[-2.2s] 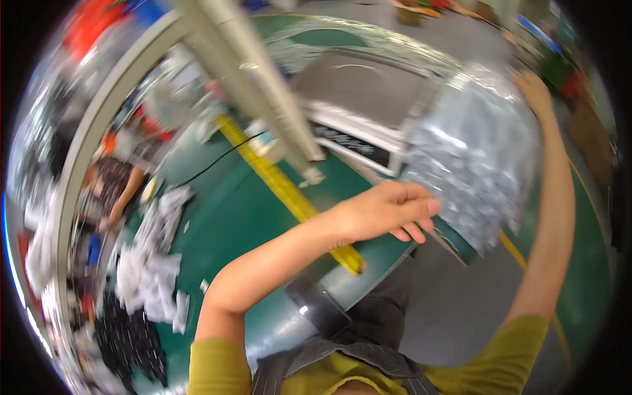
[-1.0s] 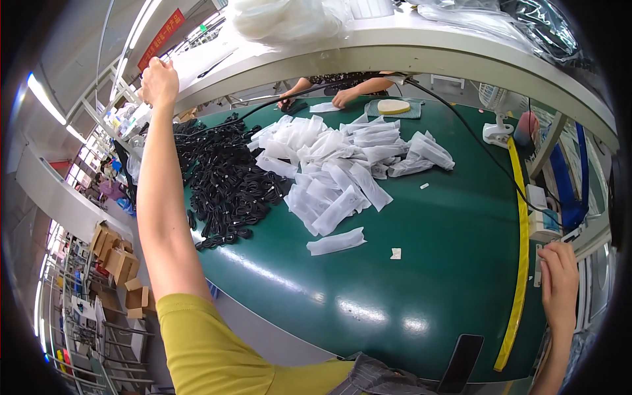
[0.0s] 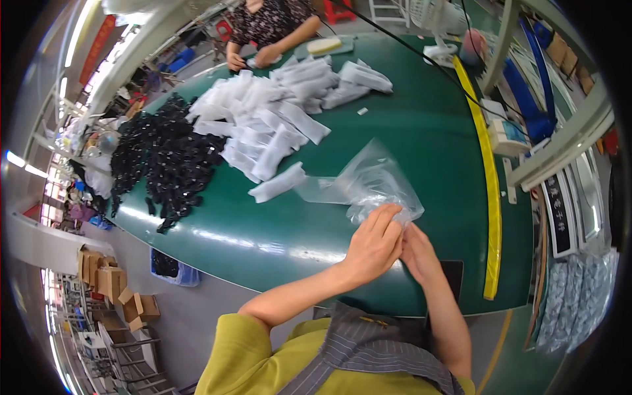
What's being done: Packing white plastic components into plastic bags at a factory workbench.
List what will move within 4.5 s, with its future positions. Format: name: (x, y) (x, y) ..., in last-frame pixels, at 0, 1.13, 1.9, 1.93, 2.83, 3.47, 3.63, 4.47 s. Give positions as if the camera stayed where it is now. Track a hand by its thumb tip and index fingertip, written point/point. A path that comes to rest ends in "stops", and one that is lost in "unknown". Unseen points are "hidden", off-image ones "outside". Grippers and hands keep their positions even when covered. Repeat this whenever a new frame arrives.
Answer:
clear plastic bag: (373, 186) (402, 237) (299, 267) (298, 262) (346, 272) stops
bundle of white sleeved packets: hidden hidden hidden hidden (338, 167) (378, 180) (373, 193) (373, 219)
left hand: (396, 236)/(392, 232) (388, 203)/(388, 207) (291, 268)/(295, 263) (286, 258)/(292, 251) (348, 200)/(333, 178) (347, 218)/(346, 214) (326, 216)/(326, 217) (367, 236)/(377, 226)
right hand: (407, 226)/(396, 217) (451, 251)/(451, 242) (324, 259)/(315, 251) (322, 228)/(315, 219) (343, 171)/(338, 167) (357, 198)/(357, 190) (353, 187)/(361, 186) (379, 219)/(379, 212)

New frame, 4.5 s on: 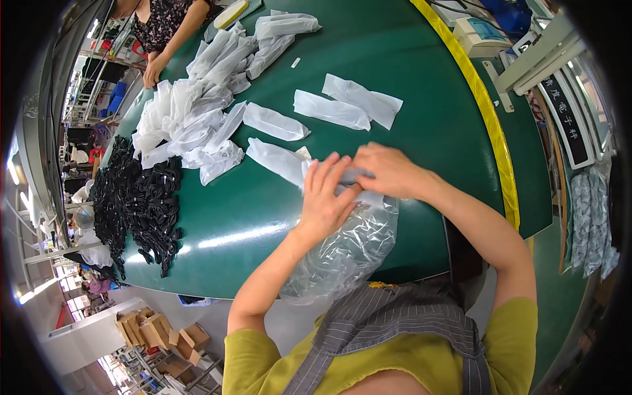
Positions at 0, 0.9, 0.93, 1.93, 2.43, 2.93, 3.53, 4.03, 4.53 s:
clear plastic bag: (346, 249) (346, 249) (346, 249) (346, 249) (346, 249) (406, 192) (387, 178) (423, 137) (422, 162)
bundle of white sleeved packets: (354, 183) (364, 187) (362, 187) (390, 109) (417, 113) (403, 323) (381, 148) (440, 95) (439, 100)
bundle of white sleeved packets: hidden hidden hidden hidden hidden hidden (286, 30) (286, 30) (285, 43)
left hand: (354, 203)/(360, 190) (372, 212)/(364, 173) (373, 212)/(364, 173) (396, 131)/(368, 91) (330, 305)/(354, 254) (390, 193)/(390, 176) (460, 279)/(478, 261) (449, 184)/(460, 169) (284, 32)/(275, 28)
right hand: (360, 179)/(357, 171) (381, 163)/(368, 154) (366, 156)/(354, 146) (395, 138)/(404, 112) (400, 123)/(402, 78) (418, 326)/(385, 262) (377, 178)/(392, 115) (434, 115)/(453, 81) (428, 132)/(450, 95)

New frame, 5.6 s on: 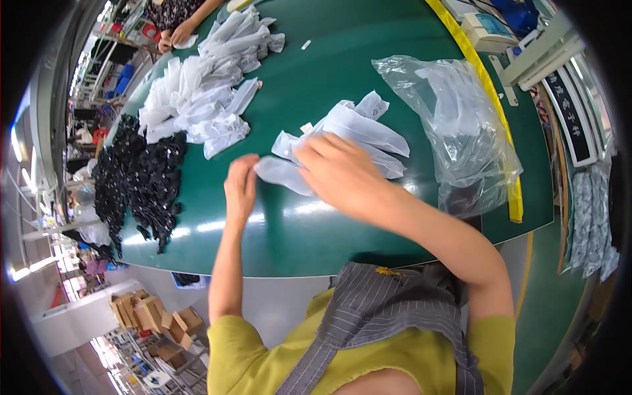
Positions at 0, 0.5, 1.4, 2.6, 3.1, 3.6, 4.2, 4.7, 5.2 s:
clear plastic bag: (459, 128) (459, 128) (459, 128) (459, 128) (459, 128) (445, 118) (436, 131) (435, 124) (435, 124)
bundle of white sleeved packets: (351, 143) (362, 138) (361, 197) (365, 167) (382, 178) (450, 173) (442, 97) stops
bundle of white sleeved packets: hidden hidden hidden hidden hidden hidden (211, 129) (230, 125) (285, 149)
left hand: (251, 169)/(255, 162) (286, 235)/(291, 221) (368, 223)/(373, 198) (376, 196)/(355, 154) (402, 208)/(398, 148) (419, 181)/(437, 165) (346, 164)/(345, 131) (221, 106)/(220, 103) (294, 140)/(283, 125)
right hand: (310, 179)/(304, 164) (296, 192)/(290, 189) (389, 187)/(378, 170) (393, 196)/(395, 169) (372, 202)/(378, 160) (437, 184)/(457, 135) (413, 139)/(417, 105) (348, 132)/(325, 116) (355, 192)/(339, 176)

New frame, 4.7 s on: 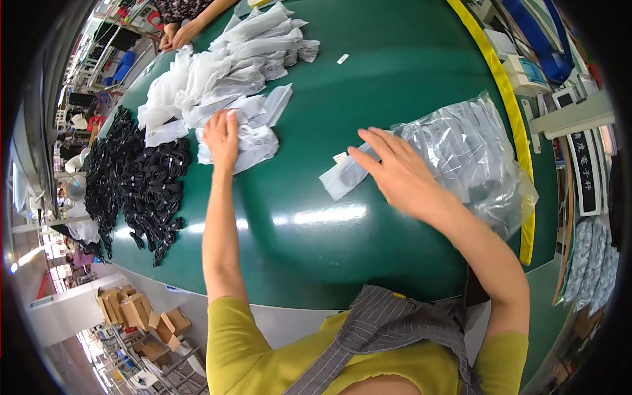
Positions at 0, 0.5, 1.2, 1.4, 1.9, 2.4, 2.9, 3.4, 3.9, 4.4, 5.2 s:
clear plastic bag: (469, 163) (469, 163) (469, 163) (469, 163) (469, 163) (469, 163) (469, 163) (469, 163) (469, 163) (469, 163) (469, 186)
bundle of white sleeved packets: (242, 141) (325, 190) (316, 200) (318, 197) (337, 228) (332, 246) (319, 232) (358, 239) (400, 219) (383, 214) (453, 221)
left hand: (232, 116)/(230, 112) (323, 173)/(314, 154) (310, 263)/(310, 245) (341, 250)/(346, 232) (355, 240)/(349, 216) (352, 261)/(342, 238) (334, 254)/(323, 220) (368, 264)/(367, 224) (387, 262)/(378, 227) (425, 248)/(410, 214) (470, 262)/(486, 256)
right hand: (385, 171)/(365, 152) (382, 232)/(369, 215) (374, 194)/(360, 189) (375, 191)/(358, 185) (368, 189)/(359, 182) (330, 209)/(326, 203) (320, 171)/(305, 157) (379, 226)/(370, 211) (387, 244)/(418, 199) (383, 232)/(377, 189) (437, 234)/(458, 177)

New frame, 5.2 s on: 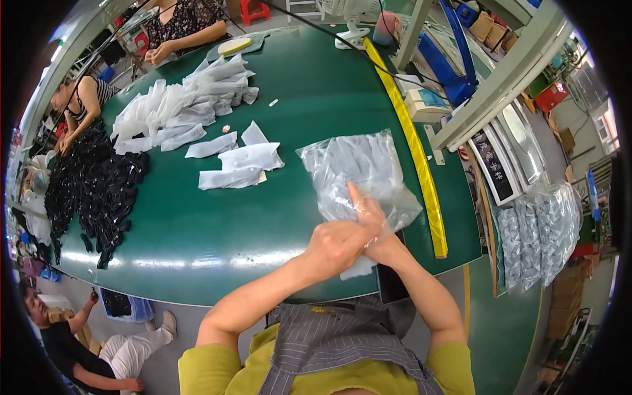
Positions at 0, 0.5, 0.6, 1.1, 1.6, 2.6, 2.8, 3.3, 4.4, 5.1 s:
bundle of white sleeved packets: (357, 222) (379, 181) (378, 175) stops
bundle of white sleeved packets: (242, 166) (242, 166) (246, 165) (267, 226) (273, 220) (273, 223) (267, 233) (259, 220) (244, 223) (267, 219)
left hand: (368, 240)/(378, 228) (297, 212)/(301, 180) (257, 178)/(259, 153) (258, 221)/(256, 205) (122, 190)/(115, 178) (279, 233)/(280, 214) (277, 242)/(272, 218) (273, 237)/(270, 215) (187, 152)/(187, 137) (271, 246)/(252, 205)
right hand: (341, 230)/(355, 181) (373, 199)/(380, 175) (394, 231)/(391, 219) (265, 213)/(252, 192) (264, 197)/(266, 199) (272, 159)/(277, 152) (238, 143)/(239, 138) (274, 204)/(267, 193) (274, 218)/(257, 207) (287, 247)/(279, 223)

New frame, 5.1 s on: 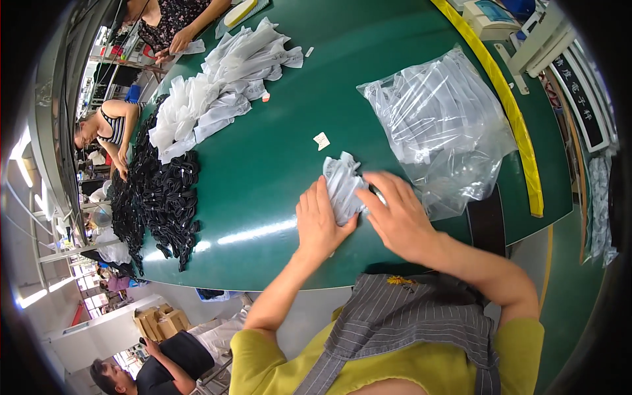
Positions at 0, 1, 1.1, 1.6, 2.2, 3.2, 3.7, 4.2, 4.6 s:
bundle of white sleeved packets: (343, 188) (436, 262) (455, 243) (413, 120) (419, 131) stops
white sleeved packet: hidden hidden hidden hidden hidden hidden (307, 201) (335, 210) (328, 225)
bunch of white sleeved packets: hidden hidden hidden hidden (274, 65) (279, 65) (320, 143) (329, 163) (334, 164)
left hand: (353, 216)/(322, 176) (443, 199)/(431, 154) (439, 196)/(429, 156) (452, 228)/(471, 219) (433, 224)/(448, 208) (274, 63)/(274, 56) (333, 170)/(329, 151) (299, 227)/(301, 214) (334, 236)/(343, 222)
right hand: (371, 219)/(358, 196) (438, 279)/(436, 240) (451, 269)/(457, 227) (391, 126)/(406, 85) (413, 145)/(408, 109) (565, 162)/(561, 149) (367, 205)/(349, 191) (389, 191)/(372, 176) (383, 200)/(367, 184)

